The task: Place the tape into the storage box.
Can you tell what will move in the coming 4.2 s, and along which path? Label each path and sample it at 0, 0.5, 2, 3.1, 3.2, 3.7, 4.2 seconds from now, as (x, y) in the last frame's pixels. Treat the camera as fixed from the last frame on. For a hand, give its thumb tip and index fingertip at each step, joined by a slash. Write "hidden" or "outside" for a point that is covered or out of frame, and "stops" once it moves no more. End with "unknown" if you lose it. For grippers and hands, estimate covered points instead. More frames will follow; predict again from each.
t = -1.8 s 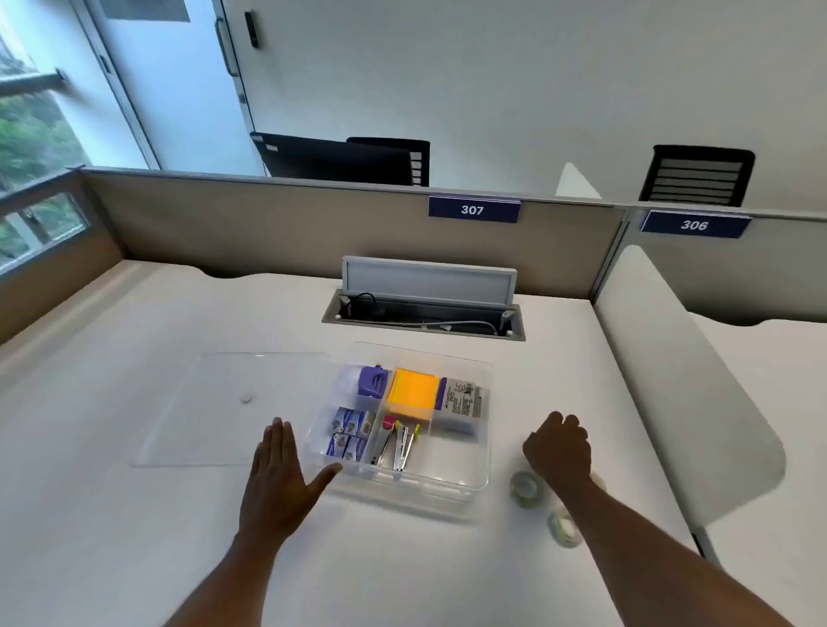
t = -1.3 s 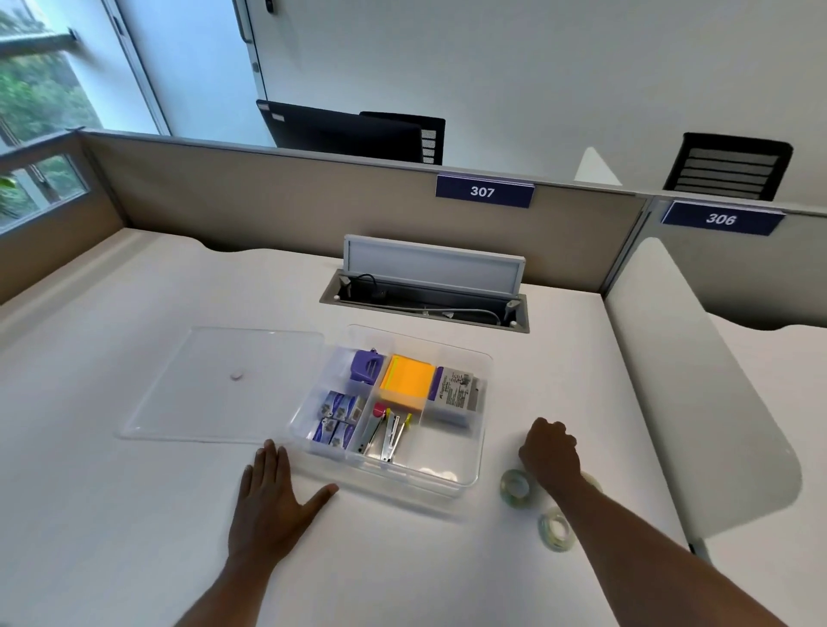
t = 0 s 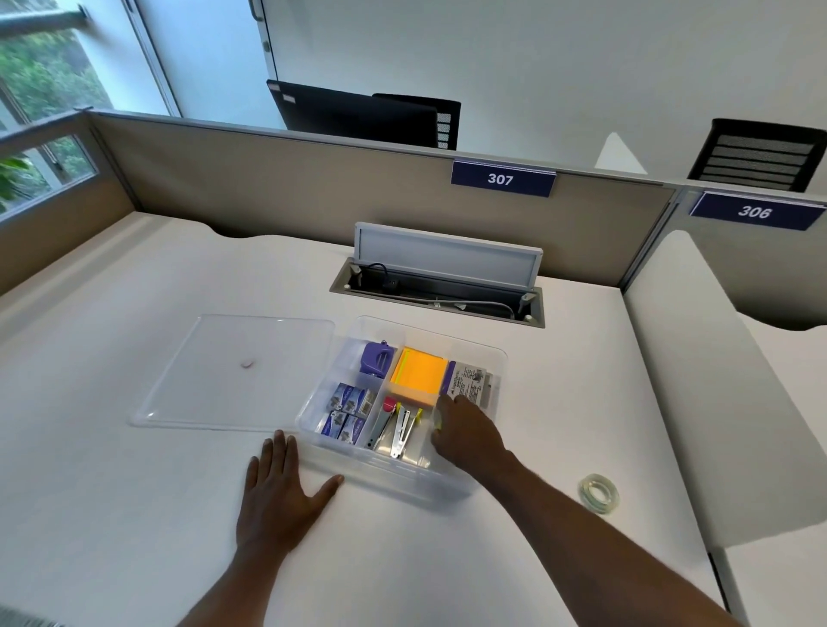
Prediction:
clear tape roll: (531, 485) (531, 485) (468, 422) (440, 460) stops
clear tape roll: (598, 493) (598, 493) (598, 493) hidden hidden (546, 455) (433, 427)
right hand: (437, 427)/(441, 404) (457, 404)/(460, 408) (469, 435)/(469, 408) (553, 450)/(573, 449) (557, 469)/(585, 469) (556, 459)/(556, 440) (446, 435)/(442, 411)

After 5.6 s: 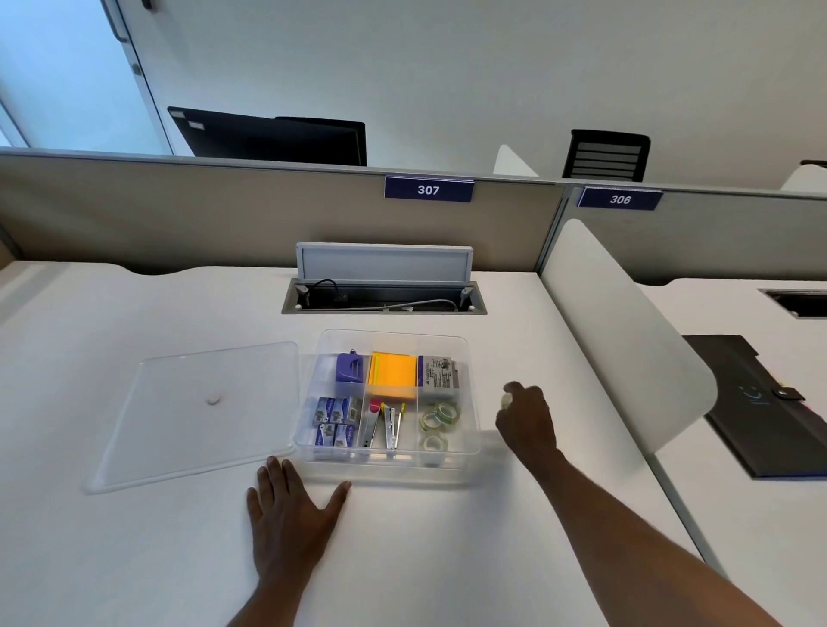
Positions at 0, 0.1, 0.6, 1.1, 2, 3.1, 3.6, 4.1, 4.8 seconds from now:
clear tape roll: (446, 414) (446, 414) (446, 414) (446, 414) (446, 414) hidden hidden hidden (427, 408)
clear tape roll: (507, 401) (484, 390) (445, 429) hidden hidden hidden hidden hidden hidden
right hand: (512, 413)/(508, 391) (488, 402)/(480, 381) (459, 440)/(436, 425) (446, 414)/(436, 410) (444, 407)/(442, 404) (432, 411)/(429, 406) (426, 414)/(434, 397) (423, 415)/(435, 392) (430, 416)/(439, 403)

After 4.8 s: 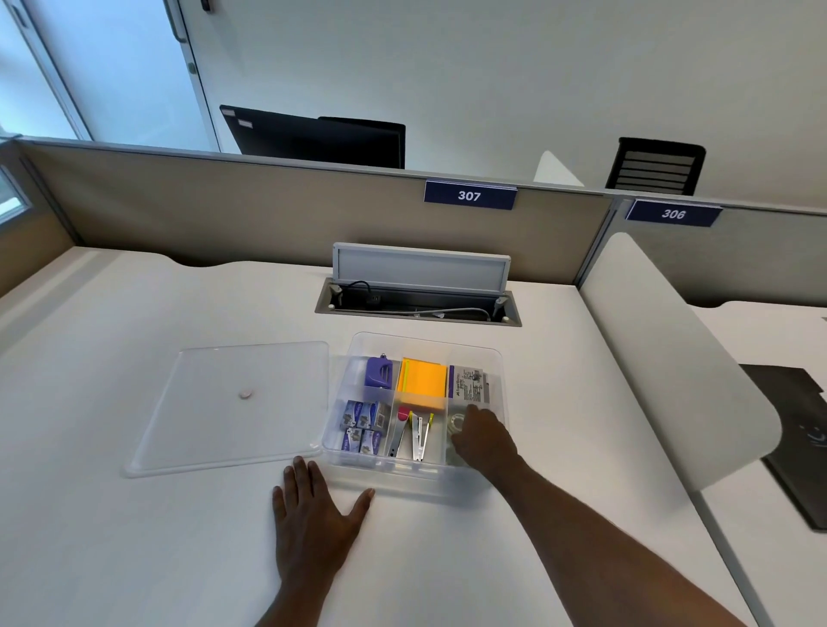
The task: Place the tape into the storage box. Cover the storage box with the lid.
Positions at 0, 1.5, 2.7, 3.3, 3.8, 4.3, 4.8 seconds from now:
left hand: (366, 489)/(308, 465) (366, 489)/(308, 466) (366, 489)/(308, 466) (318, 433)/(294, 435) (244, 405)/(245, 405) (184, 405)/(152, 410) (171, 389)/(143, 404)
right hand: (459, 429)/(469, 417) (446, 461)/(461, 444) (469, 435)/(475, 428) (439, 371)/(448, 374) (336, 345)/(343, 356) (294, 373)/(293, 377) (295, 370)/(290, 372)

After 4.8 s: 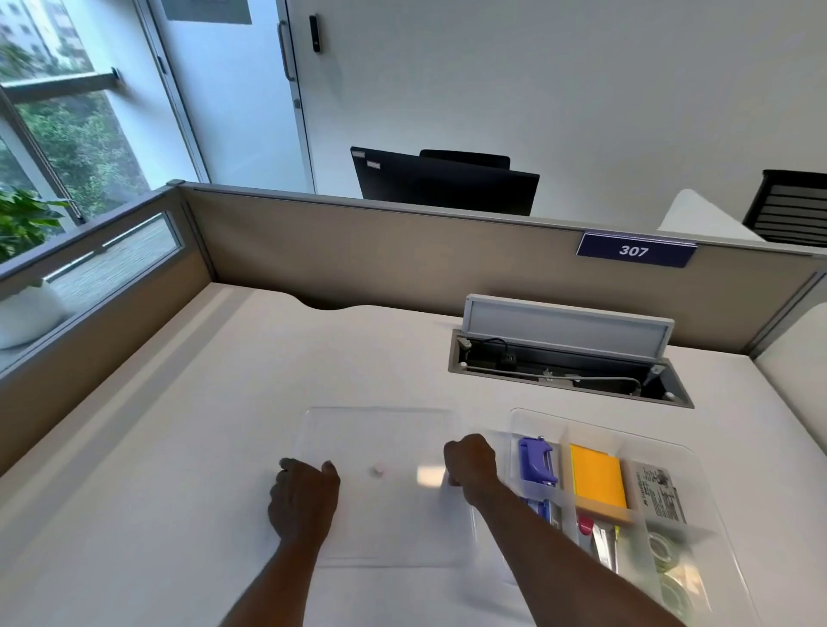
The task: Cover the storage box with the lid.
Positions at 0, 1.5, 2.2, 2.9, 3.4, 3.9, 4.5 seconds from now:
clear plastic lid: (377, 478) (606, 482) (604, 502) (605, 509) (603, 509) (601, 507) (592, 508)
left hand: (327, 466)/(297, 478) (525, 459)/(507, 430) (523, 480)/(510, 444) (517, 479)/(511, 457) (516, 480)/(507, 455) (519, 458)/(504, 445) (526, 436)/(512, 407)
right hand: (455, 455)/(451, 459) (718, 474)/(716, 486) (732, 517)/(722, 518) (732, 519)/(717, 538) (726, 520)/(713, 528) (729, 509)/(713, 516) (669, 460)/(673, 436)

